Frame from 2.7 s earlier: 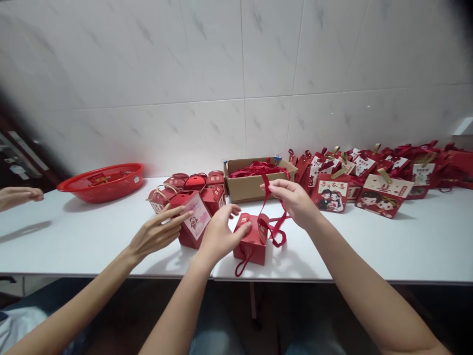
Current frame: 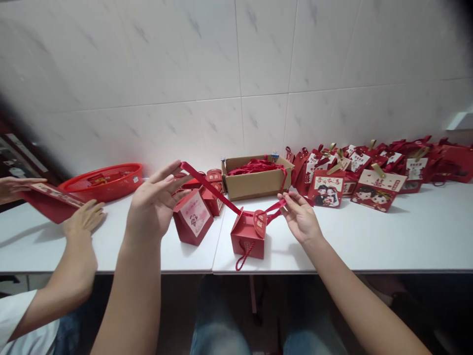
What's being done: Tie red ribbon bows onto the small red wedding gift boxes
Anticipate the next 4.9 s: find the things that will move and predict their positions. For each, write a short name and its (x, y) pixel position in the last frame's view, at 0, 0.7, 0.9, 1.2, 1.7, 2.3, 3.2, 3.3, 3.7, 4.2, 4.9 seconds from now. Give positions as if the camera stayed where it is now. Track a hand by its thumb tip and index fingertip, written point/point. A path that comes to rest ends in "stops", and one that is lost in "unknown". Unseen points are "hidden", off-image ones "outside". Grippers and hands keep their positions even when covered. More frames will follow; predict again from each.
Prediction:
red satin ribbon: (238, 210) (235, 212) (234, 213) (232, 213) (232, 209) (235, 203) (245, 199) (246, 200) (260, 179) (262, 178) (258, 176)
left hand: (175, 178)/(180, 163) (177, 189)/(164, 182) (171, 191)/(160, 183) (168, 185)/(157, 175) (198, 154)/(182, 137) (227, 137)/(223, 136) (237, 139)/(232, 138) (237, 139)/(232, 138) (260, 141)/(256, 139) (262, 144)/(256, 127) (256, 159)/(262, 160)
right hand: (286, 196)/(290, 194) (286, 201)/(304, 187) (285, 205)/(301, 192) (283, 203)/(299, 187) (268, 176)/(294, 157) (261, 157)/(265, 154) (268, 152)/(273, 150) (270, 151)/(275, 150) (252, 156)/(250, 153) (257, 149)/(253, 153) (263, 167)/(259, 170)

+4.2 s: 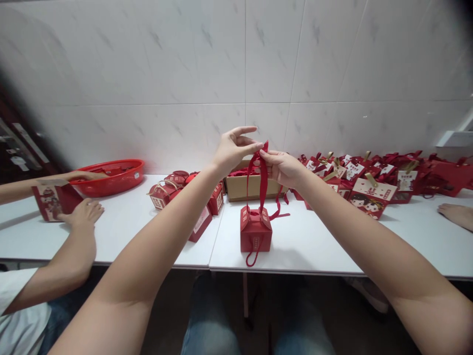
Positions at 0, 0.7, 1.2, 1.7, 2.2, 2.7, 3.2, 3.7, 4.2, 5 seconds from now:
red satin ribbon: (262, 177) (259, 176) (257, 177) (257, 218) (257, 216) (256, 217) (255, 217) (256, 217) (257, 219) (265, 214)
left hand: (264, 146)/(260, 131) (258, 160)/(264, 162) (234, 170)/(234, 175) (198, 230)/(196, 234) (245, 217)/(244, 209) (253, 222)/(252, 212) (248, 213)/(240, 211) (253, 218)/(240, 222) (249, 216)/(235, 224) (267, 200)/(264, 201)
right hand: (259, 151)/(256, 154) (265, 167)/(261, 170) (279, 178)/(278, 179) (313, 227)/(318, 234) (269, 217)/(267, 207) (261, 222)/(257, 211) (263, 218)/(264, 206) (263, 218)/(278, 225) (268, 217)/(283, 226) (270, 210)/(264, 204)

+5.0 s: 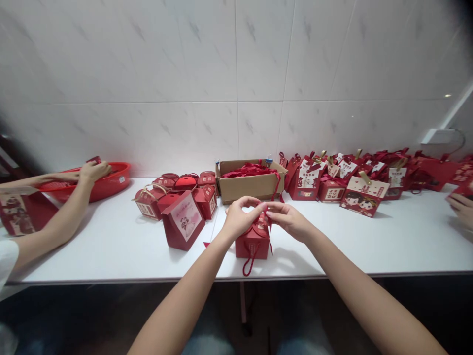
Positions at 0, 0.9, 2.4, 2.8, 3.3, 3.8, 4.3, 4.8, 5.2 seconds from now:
red satin ribbon: (262, 219) (255, 221) (253, 213) (254, 218) (255, 217) (253, 218) (257, 226) (258, 225) (256, 228)
left hand: (263, 204)/(260, 204) (248, 220)/(237, 229) (256, 219)/(249, 211) (255, 219)/(249, 210) (255, 217)/(249, 211) (250, 214)/(244, 212) (251, 224)/(254, 224) (249, 223)/(255, 224) (247, 223)/(251, 222)
right hand: (267, 215)/(260, 208) (256, 212)/(255, 218) (258, 215)/(256, 212) (258, 221)/(253, 222) (255, 220)/(257, 225) (255, 217)/(257, 225) (266, 216)/(260, 220) (263, 216)/(265, 224) (254, 219)/(254, 219)

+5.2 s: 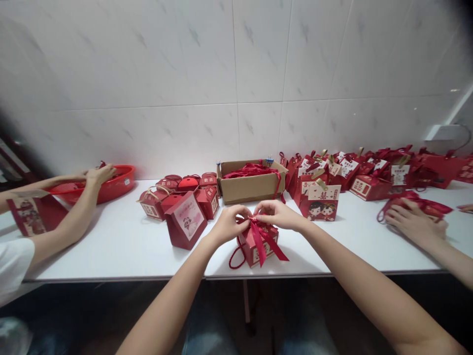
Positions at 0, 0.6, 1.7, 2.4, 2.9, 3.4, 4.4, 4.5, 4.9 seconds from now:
red satin ribbon: (256, 227) (258, 229) (260, 226) (261, 228) (262, 225) (258, 231) (261, 227) (262, 227) (266, 226)
left hand: (247, 222)/(252, 221) (245, 221)/(250, 222) (261, 216)/(251, 222) (261, 224)/(243, 227) (256, 219)/(247, 226) (257, 217)/(251, 225) (252, 218)/(247, 221) (248, 215)/(245, 216) (265, 224)/(261, 225)
right hand: (254, 218)/(254, 218) (264, 225)/(249, 229) (264, 214)/(263, 216) (267, 213)/(271, 213) (275, 206)/(273, 207) (255, 224)/(254, 226) (271, 208)/(268, 208) (274, 217)/(273, 216) (268, 211)/(271, 217)

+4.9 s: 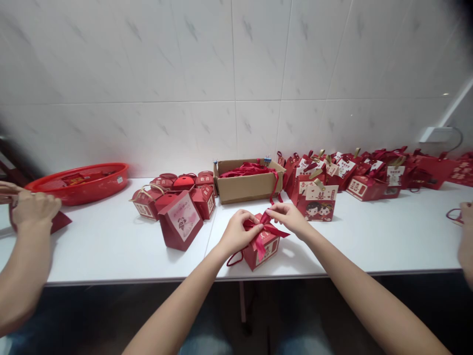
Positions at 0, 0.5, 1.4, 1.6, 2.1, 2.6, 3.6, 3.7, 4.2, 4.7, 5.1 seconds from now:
small red gift box with cord handle: (259, 245) (257, 242) (372, 215) (356, 201) (366, 188) stops
red satin ribbon: (263, 227) (260, 228) (377, 204) (359, 193) (369, 179) stops
red satin ribbon: hidden (274, 191) (334, 218) (313, 229) (316, 230) (299, 236) (250, 253) (255, 247) (254, 245) (250, 247) (250, 248)
left hand: (262, 225)/(258, 226) (229, 238)/(228, 230) (226, 249)/(225, 239) (225, 249)/(225, 239) (226, 248)/(225, 239) (226, 253)/(226, 243) (230, 257)/(231, 245) (231, 257)/(230, 245) (225, 243)/(223, 233) (213, 199)/(199, 188) (207, 197)/(207, 196)
right hand: (265, 212)/(268, 218) (272, 249)/(280, 224) (358, 223)/(395, 223) (346, 211)/(372, 210) (338, 218)/(331, 214) unknown

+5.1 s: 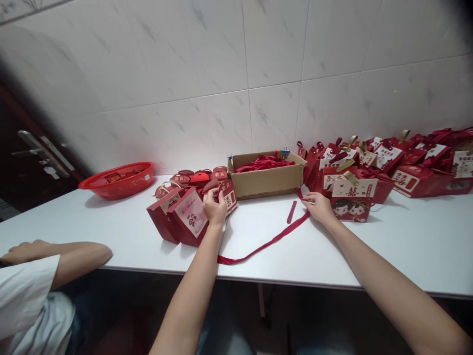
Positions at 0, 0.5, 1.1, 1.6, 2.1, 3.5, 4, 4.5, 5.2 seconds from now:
red satin ribbon: (266, 245) (269, 244) (271, 241) (274, 232) (274, 231) (274, 232) (268, 215) (271, 191) (277, 210)
small red gift box with cord handle: (225, 196) (264, 208) (262, 205) (262, 204) (262, 204) (262, 203) (260, 195) (258, 199) (259, 200)
left hand: (220, 192)/(220, 191) (245, 196)/(245, 191) (260, 183)/(261, 179) (267, 190)/(269, 189) (271, 189)/(270, 192) (269, 185)/(266, 191) (258, 167)/(257, 173) (251, 187)/(243, 193) (251, 188)/(244, 196)
right hand: (304, 200)/(301, 200) (292, 199)/(291, 200) (284, 196)/(285, 196) (280, 186)/(280, 184) (278, 185)/(278, 183) (275, 186)/(276, 184) (265, 168)/(264, 171) (280, 140)/(278, 144) (258, 187)/(262, 191)

